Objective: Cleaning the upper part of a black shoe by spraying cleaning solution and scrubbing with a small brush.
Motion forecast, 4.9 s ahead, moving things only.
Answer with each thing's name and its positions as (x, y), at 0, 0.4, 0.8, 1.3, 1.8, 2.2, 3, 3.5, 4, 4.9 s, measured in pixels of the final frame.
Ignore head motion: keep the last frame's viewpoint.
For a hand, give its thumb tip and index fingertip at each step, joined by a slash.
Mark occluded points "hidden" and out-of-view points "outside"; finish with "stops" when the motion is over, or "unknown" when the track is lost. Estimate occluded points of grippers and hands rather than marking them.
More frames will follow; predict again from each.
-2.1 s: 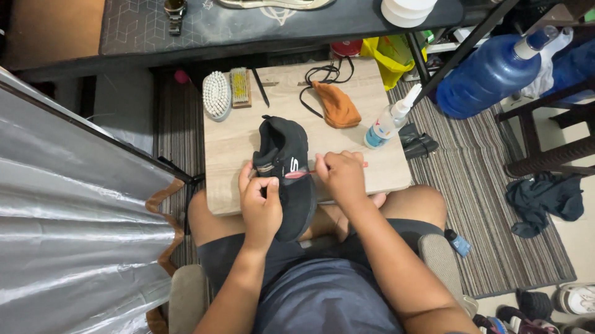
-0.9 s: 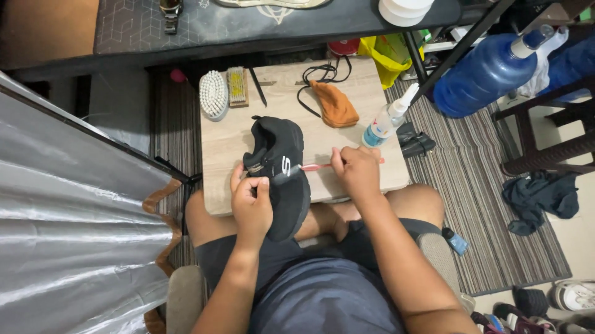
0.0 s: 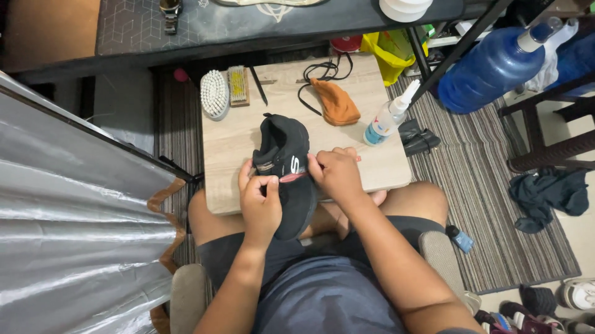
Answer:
red toothbrush: (320, 170) (349, 163) (351, 173) (342, 172) (331, 173) (313, 175) (317, 173) (316, 170) (334, 168) (319, 173)
left hand: (274, 180)/(274, 183) (271, 180)/(271, 182) (257, 182)/(257, 187) (267, 187)/(266, 189) (262, 182)/(260, 186) (268, 180)/(267, 182) (264, 179)/(263, 182) (267, 179)/(266, 182) (262, 180)/(262, 183) (275, 178)/(273, 182)
right hand: (310, 157)/(322, 169) (343, 149)/(353, 164) (345, 153)/(349, 174) (336, 155)/(344, 175) (325, 159)/(335, 172) (303, 162)/(316, 177) (309, 158)/(321, 173) (307, 157)/(319, 170) (324, 154)/(335, 168) (306, 160)/(319, 174)

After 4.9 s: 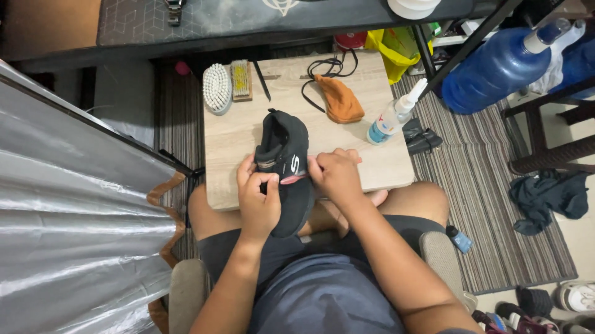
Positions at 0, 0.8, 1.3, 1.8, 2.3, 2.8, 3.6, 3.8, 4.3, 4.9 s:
red toothbrush: (321, 171) (323, 176) (320, 170) (322, 165) (327, 166) (332, 166) (322, 175) (331, 174) (320, 173) (320, 173)
right hand: (308, 158)/(321, 172) (311, 163)/(325, 177) (307, 158)/(320, 172) (310, 152)/(323, 168) (317, 153)/(328, 168) (323, 151)/(332, 167) (311, 162)/(324, 176) (321, 162)/(333, 176) (310, 160)/(322, 173) (308, 160)/(320, 173)

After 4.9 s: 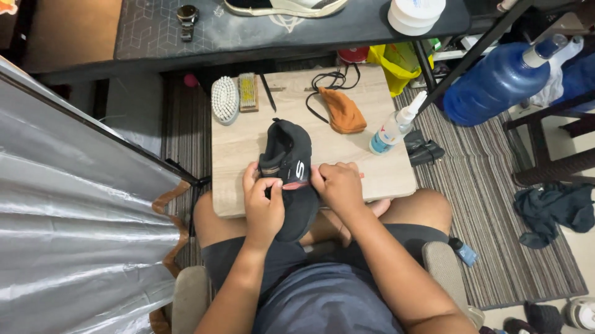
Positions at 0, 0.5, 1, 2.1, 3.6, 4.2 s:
black shoe with white S logo: (293, 179) (292, 177) (283, 176) (275, 175) (277, 177) (282, 178)
red toothbrush: (323, 181) (327, 177) (340, 174) (327, 167) stops
left hand: (278, 182)/(277, 183) (278, 182)/(277, 182) (265, 182)/(267, 181) (257, 181)/(258, 184) (266, 180)/(262, 181) (270, 182)/(270, 186)
right hand: (311, 168)/(323, 181) (318, 164)/(328, 178) (334, 160)/(343, 172) (316, 154)/(328, 168) (313, 153)/(324, 167) (317, 156)/(328, 170)

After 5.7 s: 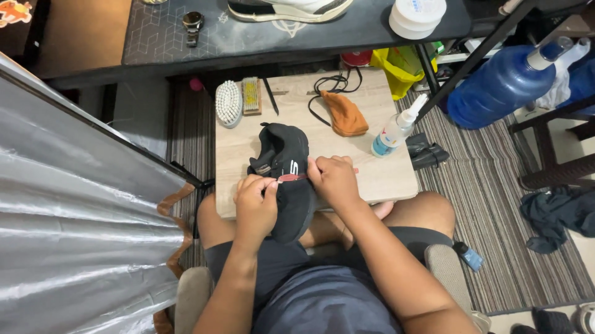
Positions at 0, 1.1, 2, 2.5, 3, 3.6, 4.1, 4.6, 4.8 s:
red toothbrush: (318, 174) (321, 172) (334, 166) (329, 167) (317, 171) (316, 172) (331, 170) (334, 174) (345, 169)
right hand: (307, 161)/(320, 176) (312, 158)/(324, 173) (326, 153)/(338, 166) (319, 154)/(331, 168) (305, 158)/(319, 172) (304, 159)/(317, 174) (320, 158)/(331, 171) (325, 160)/(336, 174) (339, 156)/(349, 168)

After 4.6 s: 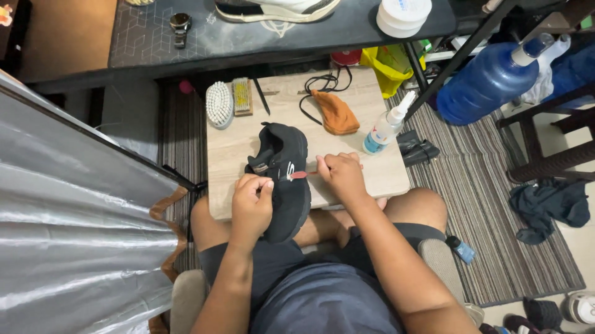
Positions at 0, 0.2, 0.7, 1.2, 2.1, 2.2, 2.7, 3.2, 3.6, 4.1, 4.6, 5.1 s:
red toothbrush: (326, 172) (337, 167) (344, 158) (339, 165) stops
clear spray bottle with blue label: (386, 128) (386, 128) (386, 128) (386, 128) (390, 152) (375, 172) (338, 225) (331, 226) (333, 224) (341, 221) (377, 125) (377, 127)
right hand: (317, 159)/(329, 172) (331, 154)/(341, 166) (345, 162)/(341, 156) (348, 162)/(356, 152) (395, 136)/(419, 105) (378, 150)/(382, 122) (314, 200)/(311, 201) (300, 199)/(301, 210) (306, 198)/(304, 201) (319, 194)/(315, 193) (378, 112)/(401, 86) (380, 122)/(414, 103)

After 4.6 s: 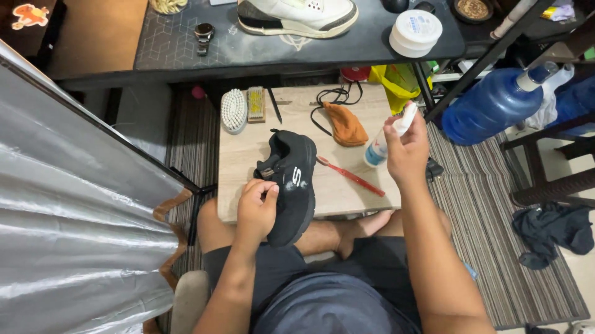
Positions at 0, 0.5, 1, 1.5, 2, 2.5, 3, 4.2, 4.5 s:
red toothbrush: (351, 176) (351, 176) (348, 177) (344, 193) (349, 188) (341, 183) (327, 184) (327, 187) (341, 186)
right hand: (389, 127)/(412, 103) (391, 136)/(424, 120) (351, 183)/(349, 177) (337, 187)/(341, 198) (341, 177)/(348, 190) (332, 171)/(339, 185) (316, 172)/(327, 188) (318, 175)/(326, 190) (334, 175)/(340, 190)

